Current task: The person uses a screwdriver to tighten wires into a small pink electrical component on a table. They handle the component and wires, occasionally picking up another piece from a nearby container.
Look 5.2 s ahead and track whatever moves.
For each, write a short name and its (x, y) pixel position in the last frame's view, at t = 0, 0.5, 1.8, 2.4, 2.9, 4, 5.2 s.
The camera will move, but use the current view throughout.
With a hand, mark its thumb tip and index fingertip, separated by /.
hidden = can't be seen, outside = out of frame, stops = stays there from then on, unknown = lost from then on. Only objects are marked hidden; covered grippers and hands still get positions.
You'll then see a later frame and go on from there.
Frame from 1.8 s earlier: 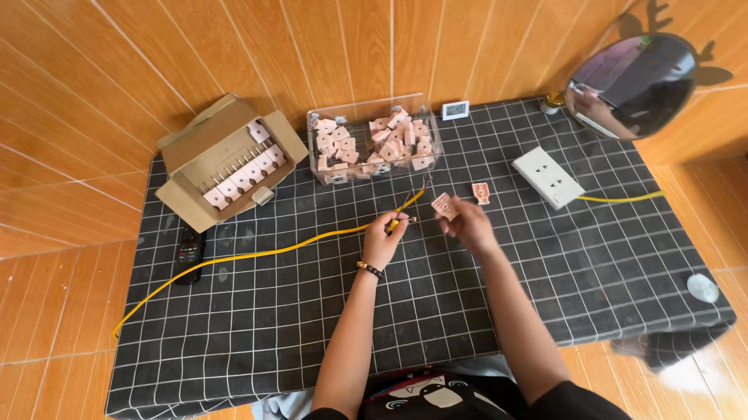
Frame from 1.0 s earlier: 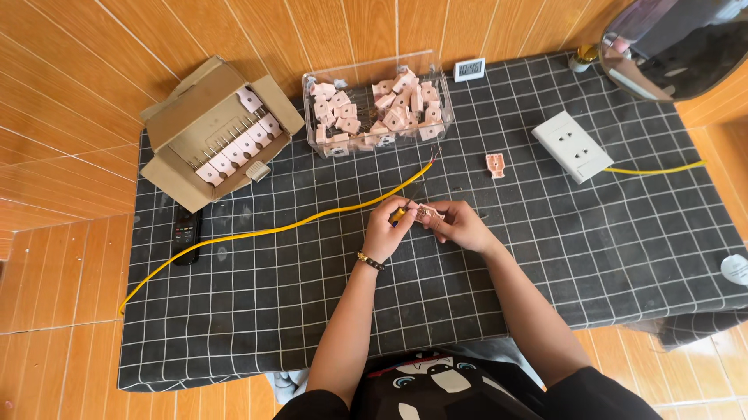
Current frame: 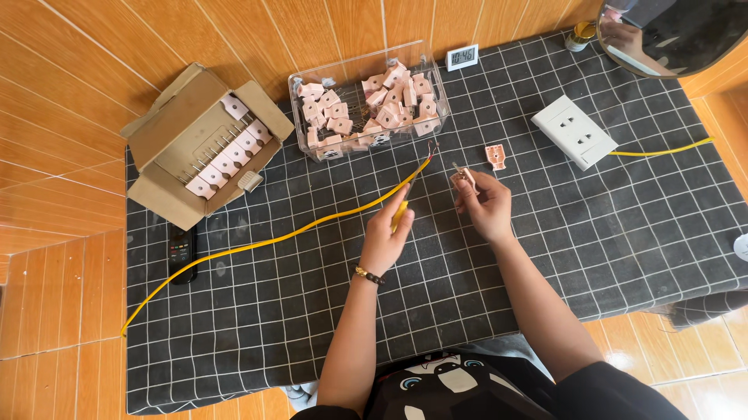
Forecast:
yellow-handled screwdriver: (404, 203) (415, 206) (413, 202) (414, 204) (416, 206) (399, 215) (392, 242)
pink plug body with metal prongs: (464, 178) (464, 179) (459, 180) (462, 182) (462, 181) (476, 201) (420, 211)
left hand: (410, 213)/(405, 185) (411, 212)/(410, 209) (401, 205)/(405, 200) (407, 210)/(413, 199) (408, 211)/(409, 197) (414, 206)/(400, 212) (398, 207)/(404, 206)
right hand: (460, 177)/(455, 172) (458, 178)/(457, 169) (452, 183)/(455, 168) (455, 185)/(458, 169) (455, 184)/(457, 171) (474, 200)/(465, 206) (422, 202)/(421, 220)

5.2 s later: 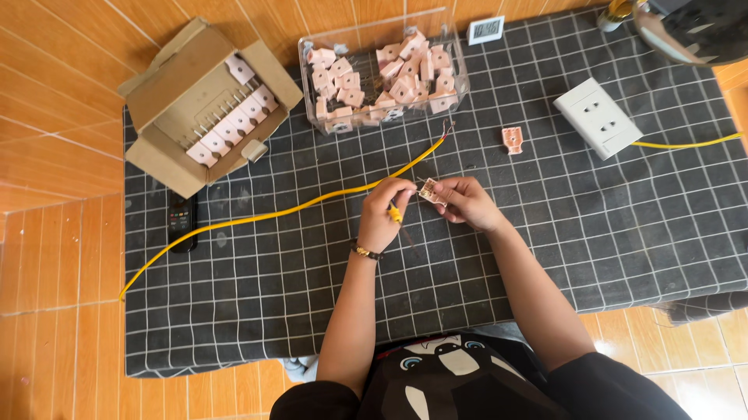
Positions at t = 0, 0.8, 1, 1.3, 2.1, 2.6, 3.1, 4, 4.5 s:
yellow-handled screwdriver: (400, 222) (408, 222) (405, 218) (375, 181) (420, 187) (421, 182) (417, 185) (386, 174) (383, 191)
pink plug body with metal prongs: (431, 192) (430, 196) (432, 194) (450, 170) (465, 160) (467, 160) (461, 161) (457, 161) (450, 174)
pink plug cover: (512, 140) (512, 140) (512, 140) (512, 140) (512, 140) (512, 140) (512, 140) (464, 151) (433, 171)
left hand: (409, 187)/(415, 186) (412, 191)/(418, 190) (411, 187)/(417, 184) (393, 180)/(379, 165) (415, 194)/(416, 185) (412, 192)/(419, 184) (409, 187)/(412, 177) (387, 182)/(391, 177) (435, 197)/(424, 166)
right hand: (433, 183)/(431, 201) (427, 195)/(428, 206) (426, 195)/(429, 204) (446, 168)/(441, 173) (458, 161)/(459, 156) (461, 161)/(464, 156) (454, 163)/(460, 159) (454, 167)/(463, 161) (446, 174)/(442, 177)

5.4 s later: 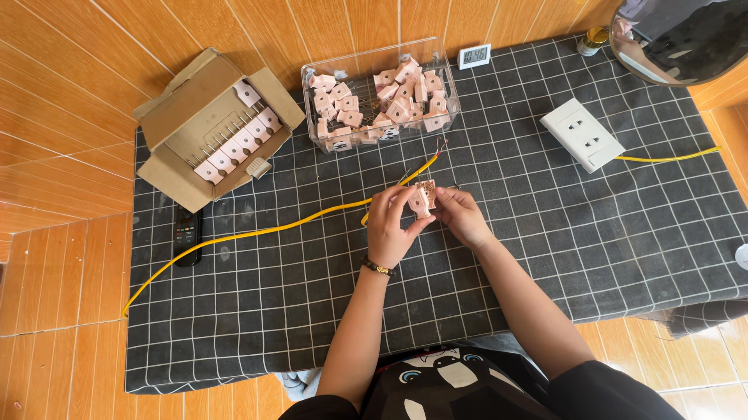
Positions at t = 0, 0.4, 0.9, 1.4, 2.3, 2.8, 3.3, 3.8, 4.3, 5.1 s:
pink plug body with metal prongs: (428, 195) (423, 201) (422, 201) (411, 202) (422, 210) (423, 208) (426, 209) (419, 205) stops
left hand: (433, 216)/(413, 185) (430, 214)/(418, 186) (411, 201)/(412, 194) (403, 194)/(404, 200) (421, 200)/(415, 206) (418, 199)/(415, 205) (421, 200)/(418, 205) (415, 197)/(414, 202) stops
right hand: (438, 185)/(425, 198) (431, 192)/(418, 204) (418, 207)/(412, 190) (470, 200)/(469, 189) (423, 208)/(425, 203) (418, 210)/(421, 202) (419, 209)/(418, 192) (424, 213)/(441, 186) (436, 237)/(437, 214) (444, 196)/(445, 195)

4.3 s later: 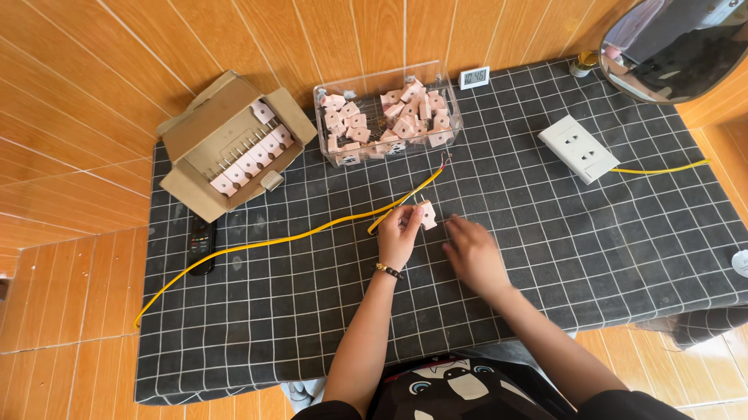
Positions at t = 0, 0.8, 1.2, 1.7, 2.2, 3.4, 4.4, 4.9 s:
right hand: (444, 245)/(444, 223) (450, 206)/(452, 205) (428, 198)/(432, 188) (425, 213)/(431, 188) (428, 217)/(430, 191) (422, 226)/(423, 192) (431, 214)/(427, 198) (430, 218)/(424, 197)

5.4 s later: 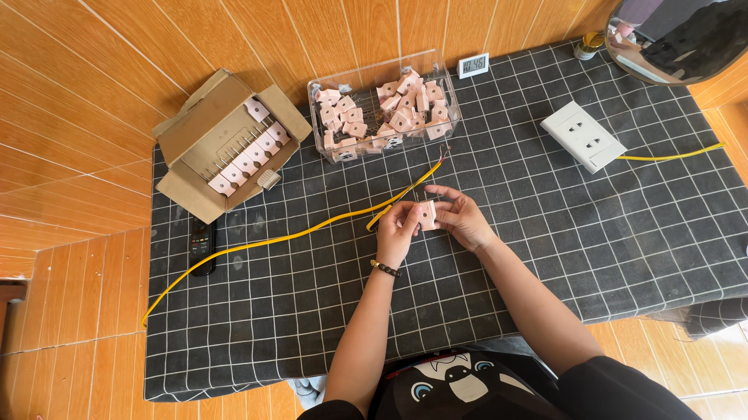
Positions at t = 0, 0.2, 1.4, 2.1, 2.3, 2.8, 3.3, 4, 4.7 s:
yellow-handled screwdriver: (388, 209) (388, 209) (388, 209) (391, 206) (391, 210) (416, 200) (427, 206) (423, 206) (421, 205)
pink plug body with metal prongs: (427, 215) (425, 214) (422, 208) (442, 194) (469, 173) (471, 169) (466, 170) (461, 175) (460, 176)
pink plug cover: (425, 215) (424, 214) (422, 208) (442, 194) (468, 173) (471, 169) (465, 170) (458, 176) (458, 177)
left hand: (421, 203)/(423, 204) (419, 203)/(419, 202) (426, 202)/(427, 204) (406, 206)/(399, 205) (386, 225)/(389, 207) (411, 207)/(407, 197) (424, 216)/(420, 203) (418, 211)/(417, 203) (415, 209)/(409, 194)
right hand: (427, 212)/(424, 186) (431, 204)/(426, 185) (419, 209)/(417, 192) (436, 199)/(432, 188) (461, 175)/(458, 169) (462, 173)/(466, 168) (457, 180)/(464, 172) (449, 184)/(463, 175) (450, 188)/(466, 179)

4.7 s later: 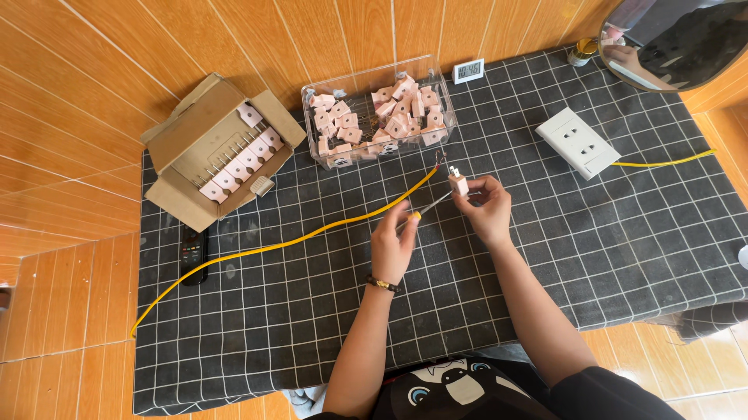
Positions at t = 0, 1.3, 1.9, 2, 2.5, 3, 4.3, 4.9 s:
pink plug body with metal prongs: (459, 184) (457, 185) (456, 186) (455, 187) (456, 186) (455, 187) (419, 217) (272, 174)
pink plug cover: (457, 186) (455, 186) (454, 187) (453, 188) (454, 188) (452, 188) (417, 217) (272, 174)
left hand: (414, 218)/(407, 203) (413, 218)/(409, 203) (409, 215)/(408, 202) (409, 217)/(410, 205) (401, 214)/(396, 199) (399, 214)/(394, 199) (405, 219)/(408, 216) (267, 179)/(265, 168)
right hand: (449, 196)/(465, 187) (451, 197)/(464, 188) (449, 197)/(462, 186) (448, 197)/(461, 186) (449, 195)/(462, 184) (447, 197)/(460, 186) (415, 222)/(411, 214) (403, 242)/(396, 230)

